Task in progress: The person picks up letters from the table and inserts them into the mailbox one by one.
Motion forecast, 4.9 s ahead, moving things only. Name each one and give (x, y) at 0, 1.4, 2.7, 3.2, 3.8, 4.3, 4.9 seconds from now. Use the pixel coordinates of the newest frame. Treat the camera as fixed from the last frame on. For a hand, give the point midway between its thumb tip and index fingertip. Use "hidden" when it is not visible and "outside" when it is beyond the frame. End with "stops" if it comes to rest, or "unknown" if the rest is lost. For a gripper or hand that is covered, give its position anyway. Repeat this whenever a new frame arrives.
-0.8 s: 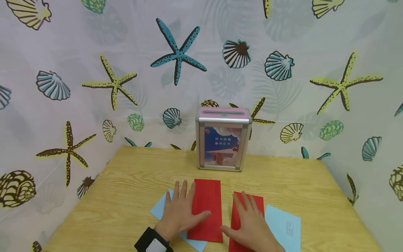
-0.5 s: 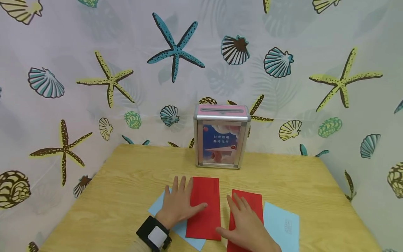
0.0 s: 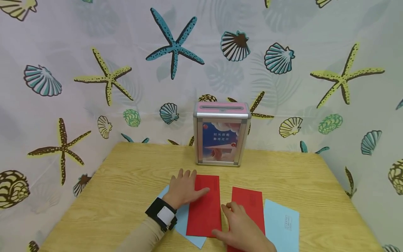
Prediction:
red envelope: (205, 204) (205, 205) (211, 185) (207, 174) (205, 158) (211, 111) (223, 72)
left hand: (203, 178) (198, 177) (198, 151) (195, 139) (194, 126) (197, 78) (205, 65)
right hand: (216, 216) (219, 222) (226, 215) (219, 202) (214, 168) (229, 127) (234, 104)

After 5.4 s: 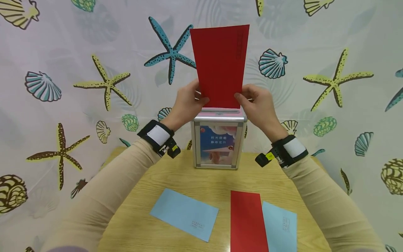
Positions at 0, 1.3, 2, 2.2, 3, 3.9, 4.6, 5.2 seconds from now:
red envelope: (221, 71) (222, 85) (223, 89) (223, 89) (222, 96) (220, 101) stops
left hand: (211, 92) (212, 99) (210, 101) (210, 100) stops

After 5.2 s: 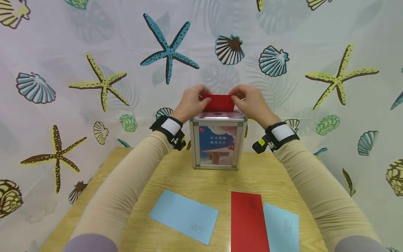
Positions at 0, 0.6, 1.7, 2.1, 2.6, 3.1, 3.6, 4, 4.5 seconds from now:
light blue envelope: (184, 216) (184, 216) (184, 216) (184, 216) (184, 216) (187, 219) (187, 219) (189, 219) (187, 205)
left hand: (212, 98) (206, 102) (186, 155) (177, 172) (167, 199) (168, 209) (168, 208) (169, 199) (175, 179)
right hand: (231, 97) (236, 105) (228, 170) (221, 196) (216, 209) (211, 218) stops

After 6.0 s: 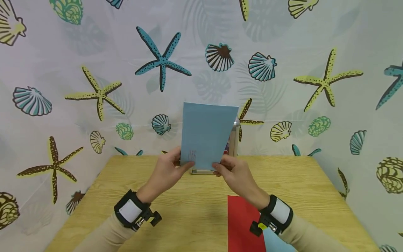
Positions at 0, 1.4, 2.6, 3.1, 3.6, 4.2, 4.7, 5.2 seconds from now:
light blue envelope: (207, 138) (210, 68) (206, 90) (209, 93) (210, 97) (211, 102) (211, 104) (211, 106)
left hand: (196, 155) (198, 94) (199, 102) (202, 106) stops
right hand: (214, 166) (227, 75) (223, 86) (227, 89) (228, 94) stops

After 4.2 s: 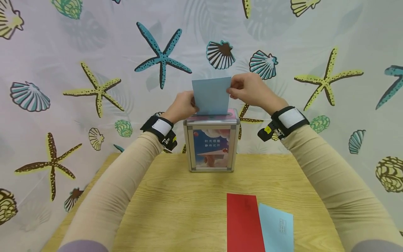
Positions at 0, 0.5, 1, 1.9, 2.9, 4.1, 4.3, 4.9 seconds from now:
light blue envelope: (212, 100) (211, 103) (212, 104) (212, 106) (211, 109) hidden hidden hidden
left hand: (201, 105) (202, 104) (203, 104) (206, 103) (203, 104) (198, 122) (200, 130) (215, 174)
right hand: (230, 94) (229, 94) (228, 94) (228, 98) (225, 103) (233, 123) (236, 131) (239, 167)

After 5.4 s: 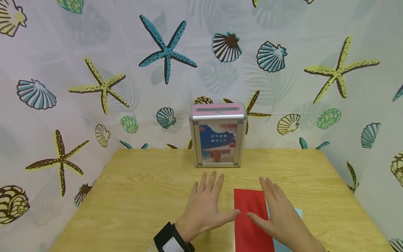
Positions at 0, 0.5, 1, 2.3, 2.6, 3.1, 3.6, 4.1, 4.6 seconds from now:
red envelope: (252, 220) (252, 220) (252, 221) (220, 219) (217, 217) (217, 217) (218, 215) (215, 206) (218, 195)
light blue envelope: (297, 213) (297, 213) (285, 224) (246, 215) stops
left hand: (231, 187) (230, 188) (236, 187) (219, 192) (209, 190) (204, 188) (210, 185) (200, 181) (204, 168)
right hand: (252, 192) (260, 220) (264, 235) (231, 234) (231, 231) (231, 230) (232, 230) (229, 218) (232, 218)

